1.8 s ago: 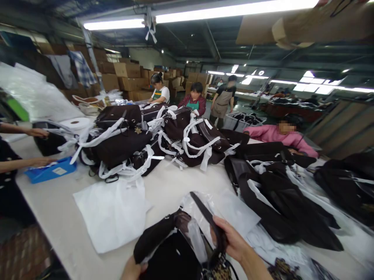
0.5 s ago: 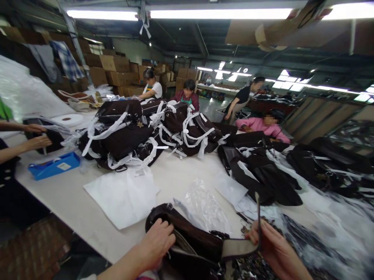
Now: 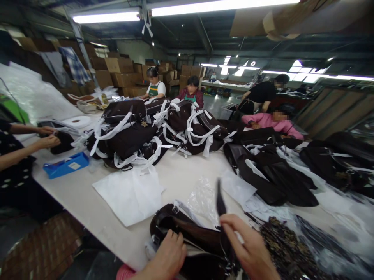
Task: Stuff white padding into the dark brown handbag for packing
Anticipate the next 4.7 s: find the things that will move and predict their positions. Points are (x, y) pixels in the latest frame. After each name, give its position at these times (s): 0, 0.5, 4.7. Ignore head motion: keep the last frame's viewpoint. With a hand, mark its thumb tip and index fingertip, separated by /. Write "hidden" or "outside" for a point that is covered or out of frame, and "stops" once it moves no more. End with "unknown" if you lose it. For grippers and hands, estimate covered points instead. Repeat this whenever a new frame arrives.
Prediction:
left hand: (184, 251)/(182, 249) (166, 231)/(165, 229) (69, 215)/(70, 223)
right hand: (225, 228)/(221, 224) (192, 257)/(187, 251) (179, 167)/(173, 159)

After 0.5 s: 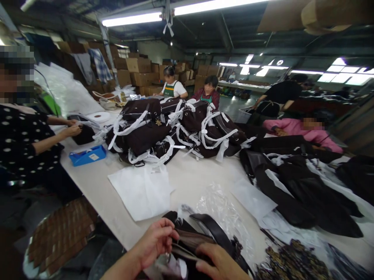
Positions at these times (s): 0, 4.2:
left hand: (176, 233)/(175, 230) (90, 202)/(90, 208)
right hand: (201, 264)/(196, 257) (194, 169)/(189, 161)

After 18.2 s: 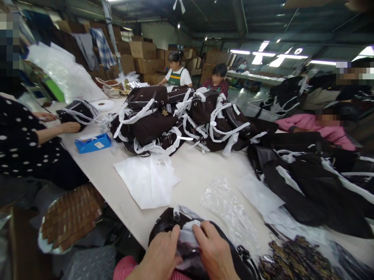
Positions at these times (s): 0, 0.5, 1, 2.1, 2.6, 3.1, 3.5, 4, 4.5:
dark brown handbag: (190, 245) (192, 252) (193, 245) (199, 248) (200, 256) (198, 256) (202, 255) (204, 254) (211, 263)
white air-cushion padding sheet: (188, 237) (193, 259) (189, 258) (201, 240) (206, 249) (198, 248) (191, 247) (193, 239) (191, 250)
left hand: (174, 261)/(180, 227) (166, 259)/(178, 218) (172, 262)/(175, 274) (192, 234)/(201, 231) (194, 240)/(202, 241) unknown
right hand: (208, 239)/(196, 229) (213, 229)/(204, 217) (206, 251)/(192, 236) (254, 256)/(246, 241) (247, 273)/(246, 254) outside/(244, 261) outside/(246, 260) outside/(247, 255) (242, 261)/(232, 244)

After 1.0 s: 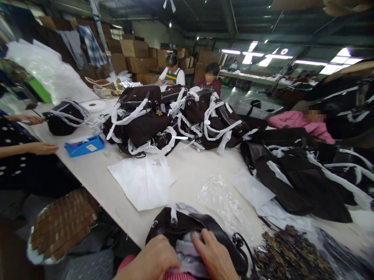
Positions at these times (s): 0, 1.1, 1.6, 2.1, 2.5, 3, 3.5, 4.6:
dark brown handbag: (192, 243) (197, 245) (199, 253) (197, 253) (201, 252) (202, 250) (209, 258) (198, 261)
white air-cushion padding sheet: (188, 255) (199, 237) (204, 246) (196, 245) (190, 244) (191, 236) (190, 248) (194, 242)
left hand: (171, 261)/(175, 273) (191, 232)/(199, 228) (192, 237)/(200, 238) unknown
right hand: (204, 247)/(190, 234) (250, 248)/(242, 234) (243, 265)/(242, 247) outside/(240, 254) outside/(242, 253) (257, 271)/(243, 248) (238, 254)/(228, 239) (256, 266)/(247, 249)

